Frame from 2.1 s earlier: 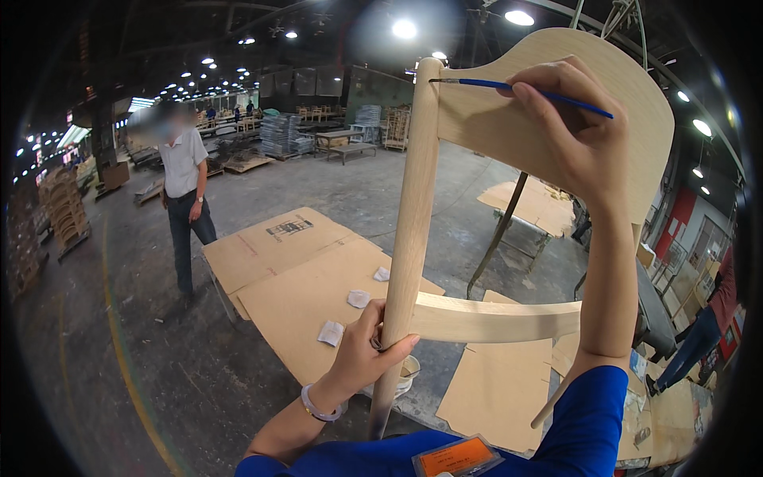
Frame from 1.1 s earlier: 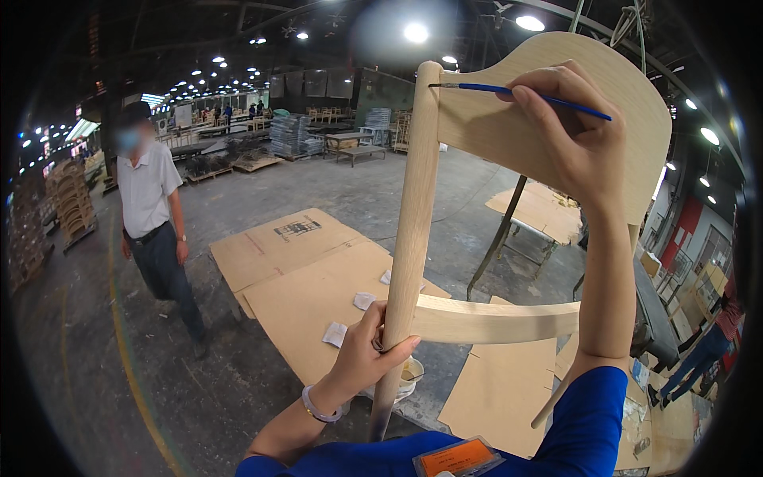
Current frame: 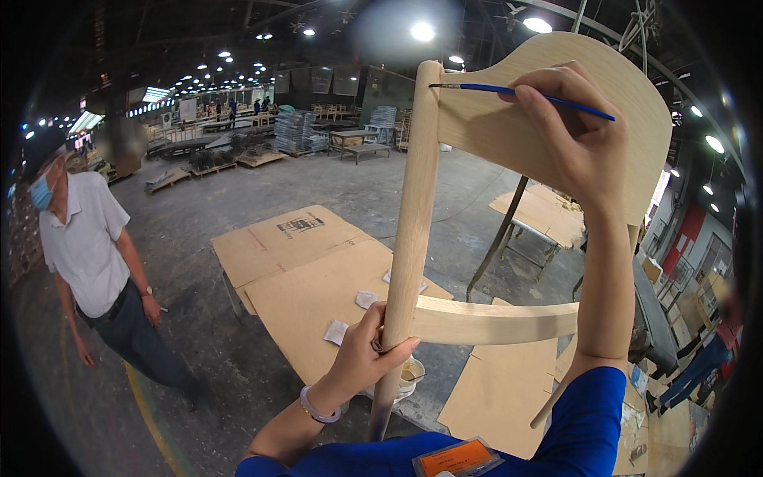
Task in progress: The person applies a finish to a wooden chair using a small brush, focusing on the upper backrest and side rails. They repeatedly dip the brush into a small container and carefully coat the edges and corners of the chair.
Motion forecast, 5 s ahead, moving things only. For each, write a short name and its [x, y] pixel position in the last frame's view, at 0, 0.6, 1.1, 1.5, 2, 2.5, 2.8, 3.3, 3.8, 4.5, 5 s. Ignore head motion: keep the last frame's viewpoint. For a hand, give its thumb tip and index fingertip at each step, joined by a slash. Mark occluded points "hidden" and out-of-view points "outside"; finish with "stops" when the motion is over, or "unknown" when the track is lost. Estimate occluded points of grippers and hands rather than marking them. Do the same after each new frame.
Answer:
small blue paintbrush: [525, 93] [524, 93] [525, 91] [515, 91] [512, 88] [507, 84] [500, 81] [493, 80] [483, 81] [470, 79] [465, 77]
wooden chair back frame: [515, 136] [514, 136] [513, 135] [507, 134] [503, 133] [501, 132] [496, 131] [491, 130] [485, 128] [477, 126] [472, 125]
left hand: [416, 344]/[400, 313] [415, 348]/[400, 318] [415, 348]/[399, 318] [408, 349]/[393, 318] [405, 352]/[390, 320] [399, 353]/[388, 323] [397, 353]/[386, 324] [393, 352]/[381, 326] [389, 350]/[378, 323] [384, 347]/[372, 319] [383, 349]/[369, 322]
right hand: [522, 95]/[517, 87] [524, 95]/[519, 87] [523, 93]/[520, 86] [514, 92]/[509, 84] [510, 89]/[505, 82] [507, 86]/[502, 79] [499, 83]/[494, 75] [491, 83]/[487, 74] [482, 83]/[479, 77] [468, 82]/[466, 74] [464, 79]/[460, 73]

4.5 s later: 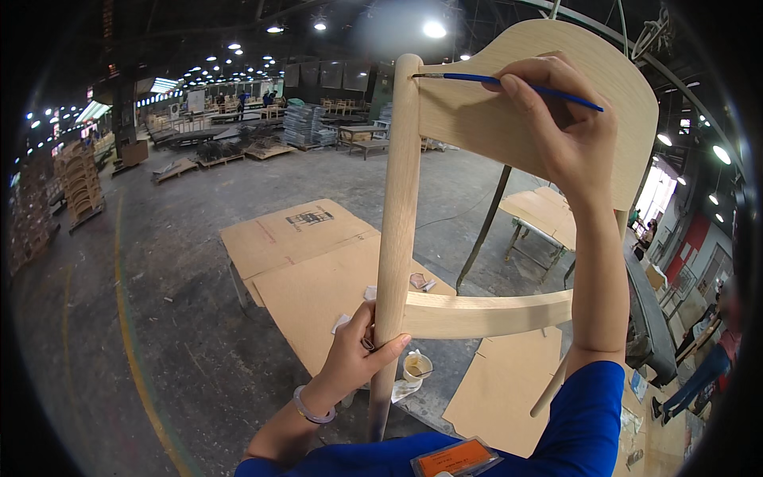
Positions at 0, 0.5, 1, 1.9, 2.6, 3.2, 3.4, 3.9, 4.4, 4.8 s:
small blue paintbrush: [509, 82] [504, 80] [496, 78] [481, 74] [467, 70] [464, 68] [458, 67] [443, 62] [443, 65] [438, 62]
wooden chair back frame: [503, 126] [499, 125] [493, 122] [484, 118] [476, 115] [472, 114] [469, 114] [461, 112] [458, 111] [455, 108]
left hand: [405, 339]/[394, 311] [405, 340]/[391, 314] [401, 338]/[387, 314] [393, 336]/[381, 311] [389, 334]/[375, 310] [382, 335]/[371, 310] [380, 335]/[368, 310] [376, 335]/[364, 307] [371, 334]/[360, 309] [369, 334]/[357, 308]
right hand: [507, 85]/[505, 77] [504, 82]/[499, 76] [496, 79]/[492, 73] [483, 76]/[478, 69] [466, 69]/[464, 64] [460, 69]/[459, 64] [456, 67]/[455, 62] [441, 66]/[439, 58] [440, 63]/[440, 61] [434, 61]/[432, 58]

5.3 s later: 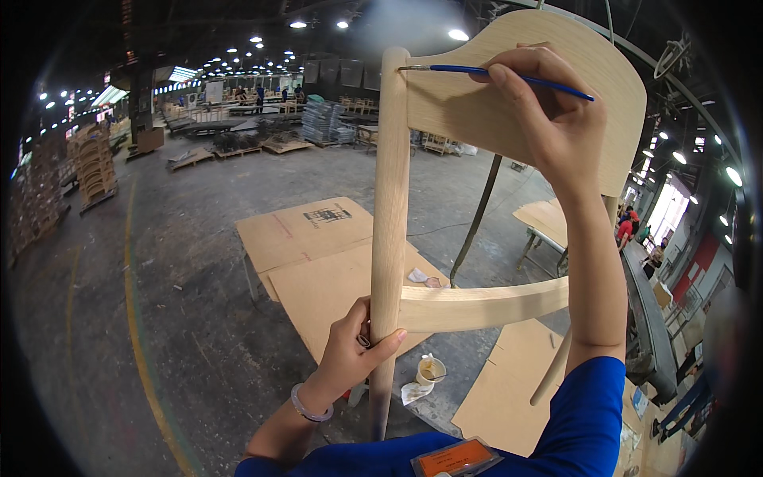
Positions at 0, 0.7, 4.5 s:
small blue paintbrush: [497, 73] [489, 64] outside
right hand: [496, 73]/[492, 67] [494, 66]/[487, 60] outside

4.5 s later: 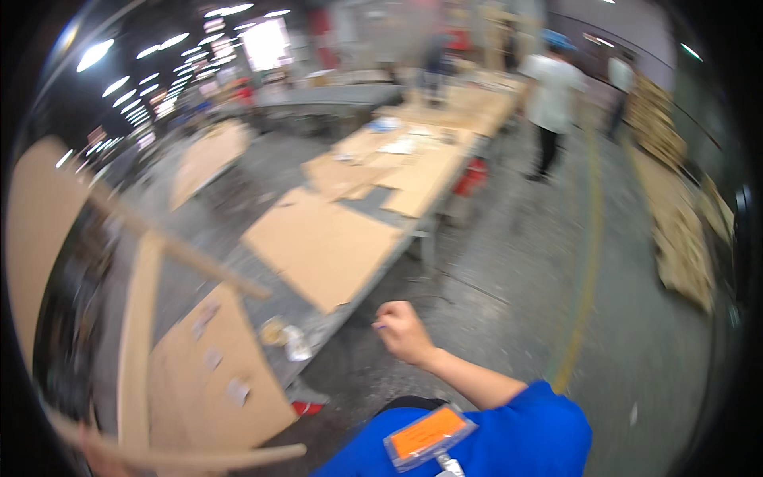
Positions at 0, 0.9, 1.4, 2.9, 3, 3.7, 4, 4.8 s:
small blue paintbrush: [381, 326] [120, 370] [131, 359] [140, 350] [141, 349] [142, 337] [142, 340] [137, 344]
wooden chair back frame: hidden hidden hidden [29, 294] [29, 293] [27, 276] [24, 278] hidden
right hand: [378, 327]/[379, 322] [128, 397]/[104, 378] [141, 389]/[118, 377] [158, 384]/[125, 372] [159, 383]/[126, 371] [157, 364]/[125, 355] [158, 368]/[125, 360] [152, 367]/[122, 362]

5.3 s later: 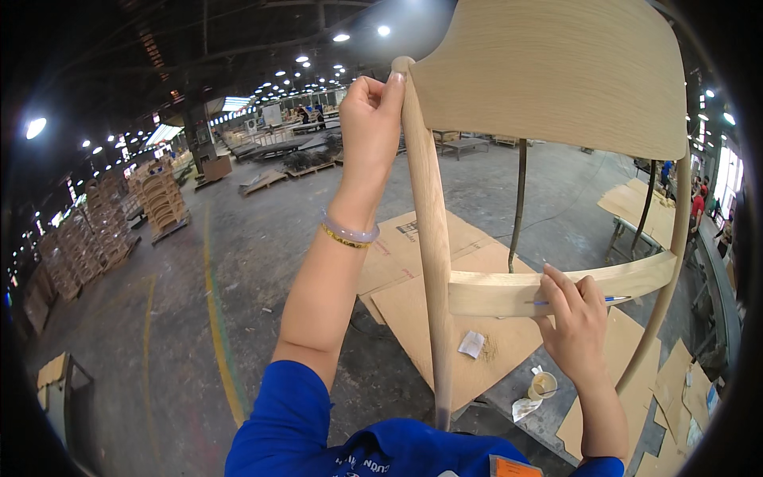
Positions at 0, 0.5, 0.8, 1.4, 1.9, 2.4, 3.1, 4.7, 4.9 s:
small blue paintbrush: [577, 301] [576, 299] [577, 297] [573, 299] [573, 298] [574, 295] [567, 295] [555, 299] [560, 299]
wooden chair back frame: [558, 81] [552, 80] [550, 76] [546, 76] [543, 74] [537, 69] [530, 71] [522, 76] [520, 72]
small gray sandpaper piece: [398, 76] [395, 83] [392, 76] [384, 82] [384, 84] [375, 70] [376, 117] [325, 102] [318, 92]
left hand: [402, 78]/[399, 100] [400, 79]/[394, 101] [398, 76]/[392, 97] [389, 82]/[383, 105] [391, 83]/[382, 109] [378, 72]/[375, 98] [379, 114]/[372, 141] [346, 88]/[355, 91] [330, 77]/[358, 87]
right hand: [551, 317]/[553, 280] [545, 315]/[549, 278] [544, 315]/[548, 276] [545, 315]/[547, 277] [545, 315]/[546, 277] [539, 314]/[543, 276] [535, 315]/[536, 276] [526, 321]/[524, 282] [526, 321]/[525, 283]

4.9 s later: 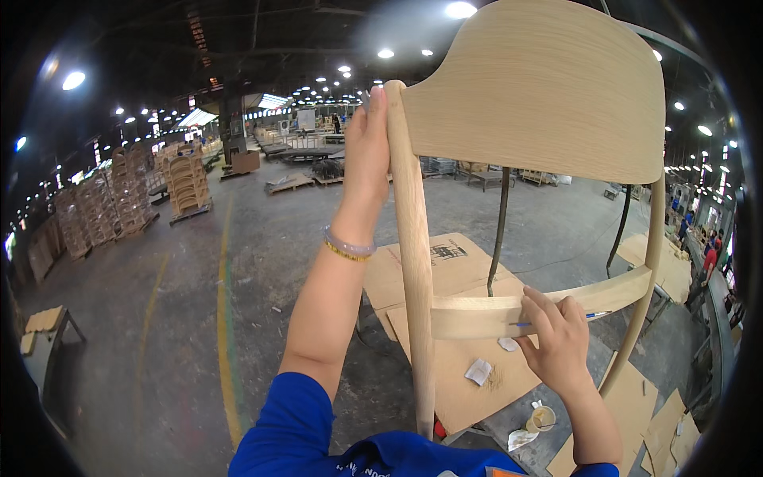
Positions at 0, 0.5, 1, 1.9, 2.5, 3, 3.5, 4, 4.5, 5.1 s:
small blue paintbrush: [560, 320] [594, 325] [695, 113] [557, 78] [543, 80] [541, 88] [538, 88] [538, 90] [537, 93] [536, 96]
wooden chair back frame: [542, 105] [554, 109] [548, 104] [545, 111] [537, 113] [534, 117] [532, 118] stops
small gray sandpaper piece: [366, 100] [386, 202] [409, 284] [416, 290] [420, 284] stops
left hand: [379, 89]/[402, 102] [408, 185]/[418, 182] [445, 271]/[425, 254] [453, 277]/[432, 259] stops
right hand: [526, 339]/[529, 300] [587, 330]/[598, 300] unknown

